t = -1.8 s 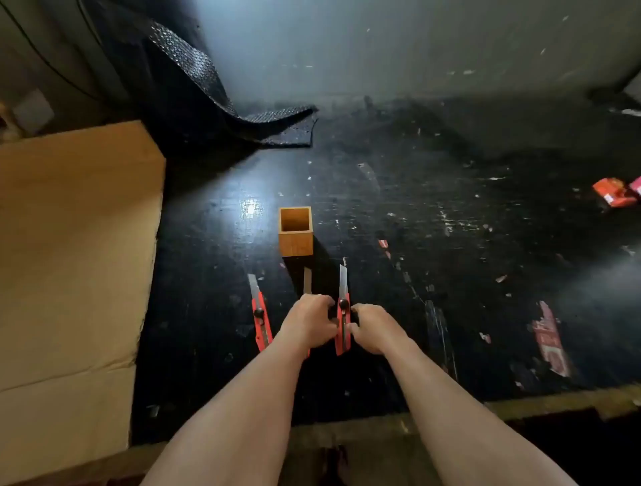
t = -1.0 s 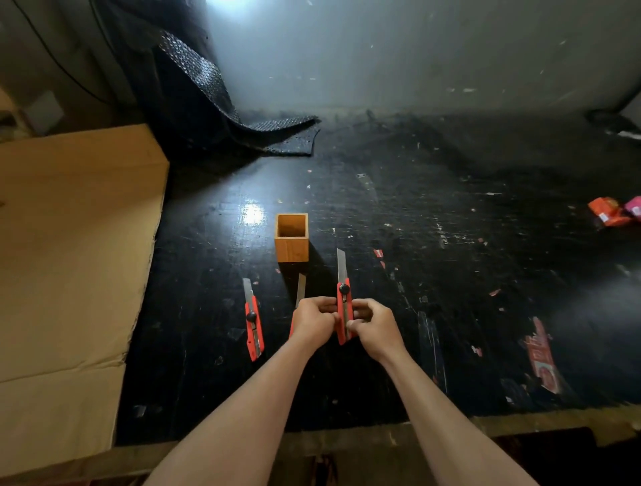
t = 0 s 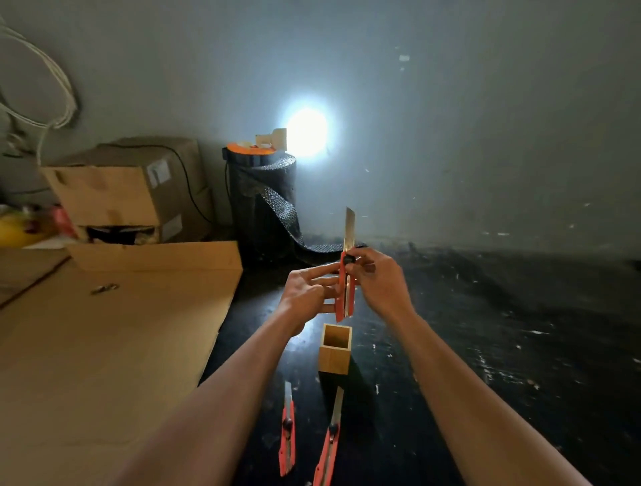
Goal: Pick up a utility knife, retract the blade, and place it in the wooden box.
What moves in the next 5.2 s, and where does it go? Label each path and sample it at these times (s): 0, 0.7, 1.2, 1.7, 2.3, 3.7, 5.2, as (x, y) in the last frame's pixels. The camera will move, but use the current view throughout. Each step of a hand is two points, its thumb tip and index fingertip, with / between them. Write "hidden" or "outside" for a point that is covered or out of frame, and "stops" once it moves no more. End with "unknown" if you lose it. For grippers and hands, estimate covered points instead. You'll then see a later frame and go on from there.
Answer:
red utility knife: (346, 282) (342, 268) (342, 263) (345, 258) (351, 255) (346, 268) (342, 326)
left hand: (333, 293)/(344, 271) (336, 277)/(341, 255) (336, 273)/(338, 252) (343, 263)/(339, 242) (345, 261)/(346, 238) (337, 280)/(343, 255) (338, 338)/(335, 321)
right hand: (349, 262)/(347, 250) (347, 273)/(345, 262) (345, 285)/(342, 271) (348, 278)/(350, 260) (351, 277)/(354, 262) (349, 249)/(357, 233) (347, 315)/(348, 311)

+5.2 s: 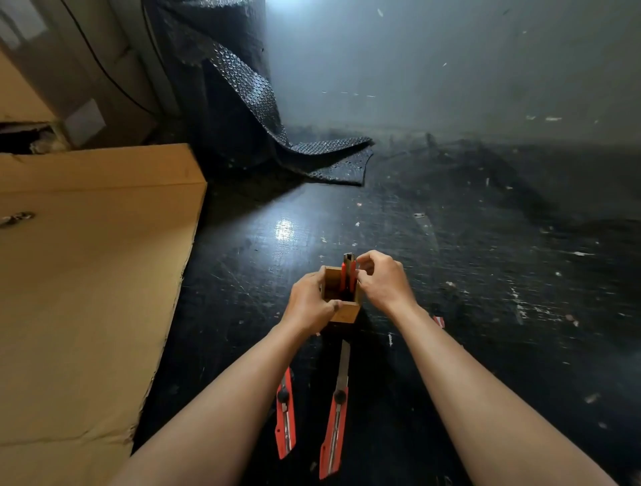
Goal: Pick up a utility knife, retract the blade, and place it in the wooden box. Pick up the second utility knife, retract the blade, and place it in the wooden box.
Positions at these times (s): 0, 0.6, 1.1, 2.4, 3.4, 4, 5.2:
red utility knife: (335, 421) (335, 421) (342, 442) (433, 317) (433, 309) (429, 303) (423, 309)
left hand: (345, 301)/(340, 276) (332, 359)/(326, 335) (338, 417)/(333, 388) (389, 286)/(400, 241) (387, 278)/(405, 232) (391, 270)/(410, 223) (384, 250)/(398, 225)
right hand: (357, 268)/(358, 261) (363, 349)/(365, 332) (346, 426)/(343, 402) (430, 245)/(426, 215) (425, 235)/(425, 209) (417, 273)/(409, 241) (403, 313)/(408, 291)

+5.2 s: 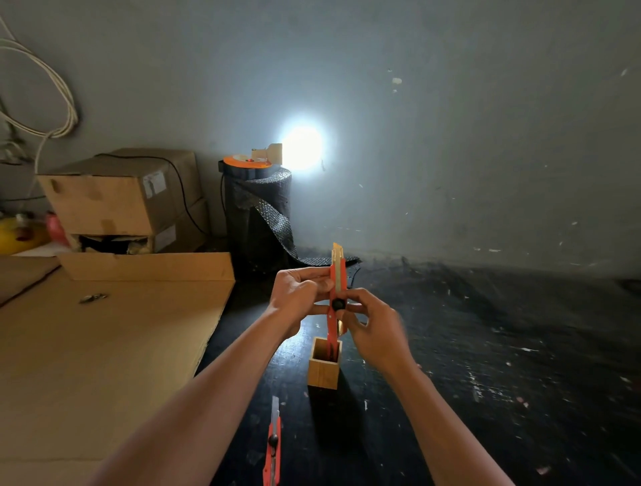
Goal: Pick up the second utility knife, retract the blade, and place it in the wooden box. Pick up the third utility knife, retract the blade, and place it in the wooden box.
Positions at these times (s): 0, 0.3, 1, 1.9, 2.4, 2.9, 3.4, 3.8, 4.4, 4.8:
red utility knife: (337, 293) (333, 297) (331, 295) (330, 306) (329, 324) (324, 329) (318, 344) stops
left hand: (332, 284)/(338, 275) (326, 286)/(332, 276) (326, 286)/(325, 266) (323, 300)/(322, 281) (321, 323)/(321, 309) (327, 360)/(312, 328) (325, 358)/(321, 334) (319, 358)/(309, 336) (269, 439)/(263, 421) (269, 458)/(272, 437)
right hand: (338, 310)/(337, 295) (332, 322)/(334, 308) (328, 320)/(331, 305) (326, 331)/(332, 322) (329, 309)/(332, 298) (329, 312)/(330, 307) (325, 328)/(322, 325) (322, 329)/(323, 324) (284, 426)/(286, 419) (275, 455)/(272, 441)

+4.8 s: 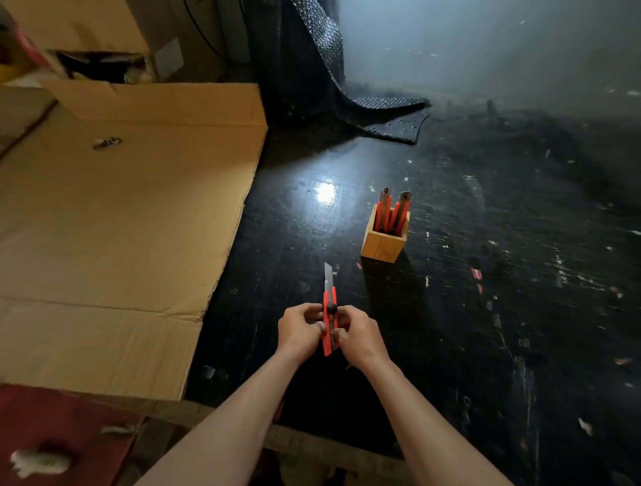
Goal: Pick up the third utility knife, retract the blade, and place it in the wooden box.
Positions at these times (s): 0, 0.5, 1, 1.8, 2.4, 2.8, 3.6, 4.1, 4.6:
red utility knife: (330, 318) (366, 264) (426, 196) (451, 151) (466, 146) (458, 156) (422, 192) (412, 195) (396, 217)
left hand: (324, 327)/(326, 307) (360, 276)/(365, 255) (409, 217)/(422, 188) (440, 168)/(453, 129) (451, 168)/(464, 128) (443, 179)/(461, 139) (414, 210)/(417, 185) (395, 237)/(366, 197) (392, 245)/(380, 205)
right hand: (331, 327)/(327, 314) (370, 278)/(376, 254) (440, 189)/(448, 155) (451, 202)/(454, 169) (459, 196)/(476, 173) (451, 207)/(458, 185) (440, 164)/(447, 142) (422, 182)/(426, 174) (404, 212)/(405, 207)

